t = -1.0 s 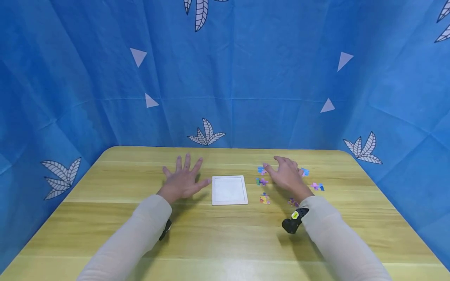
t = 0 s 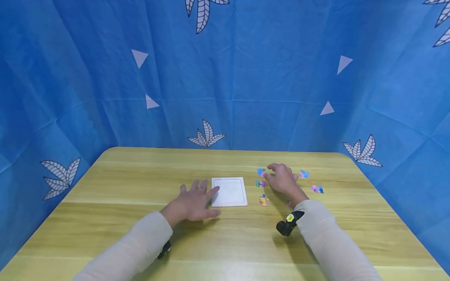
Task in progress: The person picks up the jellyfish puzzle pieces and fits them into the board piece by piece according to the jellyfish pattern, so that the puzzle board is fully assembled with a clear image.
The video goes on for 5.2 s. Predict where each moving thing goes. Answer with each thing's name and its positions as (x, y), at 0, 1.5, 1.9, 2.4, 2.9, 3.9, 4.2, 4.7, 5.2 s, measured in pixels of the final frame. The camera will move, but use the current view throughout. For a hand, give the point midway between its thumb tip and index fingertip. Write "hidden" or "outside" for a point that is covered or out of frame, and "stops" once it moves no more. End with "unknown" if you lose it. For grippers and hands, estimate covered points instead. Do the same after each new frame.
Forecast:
blue and pink corner puzzle piece: (262, 172) (262, 172) (261, 172) (261, 172) (262, 172) (254, 172) (249, 173) (236, 177) (225, 182)
right hand: (266, 170) (264, 172) (261, 171) (262, 171) (262, 170) (255, 169) (250, 170) (239, 175) (229, 178)

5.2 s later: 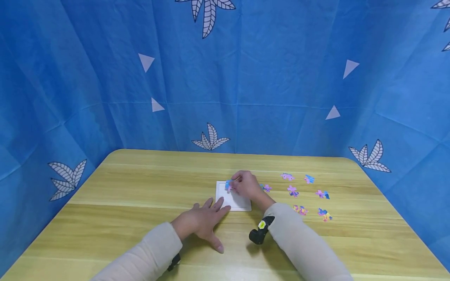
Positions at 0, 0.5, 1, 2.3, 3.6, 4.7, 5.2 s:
right hand: (233, 181) (228, 183) (227, 183) (227, 184) (226, 183) (241, 176) (268, 170)

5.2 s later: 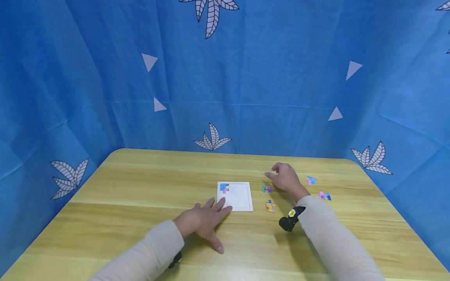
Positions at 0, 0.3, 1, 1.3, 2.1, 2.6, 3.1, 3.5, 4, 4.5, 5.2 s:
pink jellyfish face puzzle piece: (288, 177) (288, 177) (288, 177) (288, 177) (283, 174) (269, 173) (255, 177) (249, 179) (237, 184) (232, 187) (230, 188)
right hand: (270, 171) (283, 173) (289, 179) (289, 177) (282, 174) (270, 170) (259, 174) (252, 176) (241, 180) (236, 183) (236, 184)

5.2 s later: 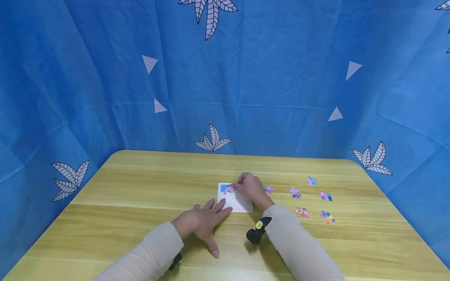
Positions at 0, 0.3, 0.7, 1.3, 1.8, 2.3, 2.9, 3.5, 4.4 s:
right hand: (236, 185) (237, 185) (238, 186) (238, 187) (244, 182) (264, 176) (291, 174) (311, 178) (311, 179)

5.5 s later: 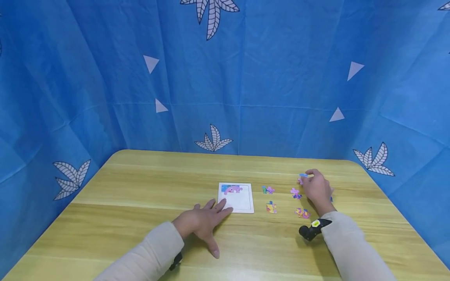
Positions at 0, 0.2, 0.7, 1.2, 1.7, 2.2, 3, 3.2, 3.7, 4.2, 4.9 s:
light blue and pink corner puzzle piece: (303, 177) (297, 176) (287, 177) (274, 179) (264, 183) (254, 185) (245, 188) stops
right hand: (305, 173) (299, 172) (289, 173) (276, 177) (265, 180) (255, 182) (246, 185) (246, 185) (245, 185) (247, 185) (258, 174)

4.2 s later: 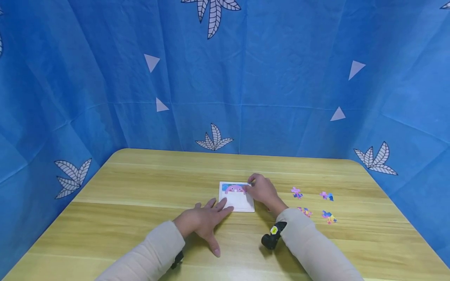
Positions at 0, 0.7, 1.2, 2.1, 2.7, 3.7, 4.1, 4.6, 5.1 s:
green and pink puzzle piece: (269, 189) (269, 189) (269, 189) (271, 189) (271, 188) (269, 185) (265, 186) (259, 186) (249, 188)
right hand: (247, 184) (259, 174) (273, 181) (273, 188) (273, 189) (271, 186) (267, 185) (260, 184) (252, 186)

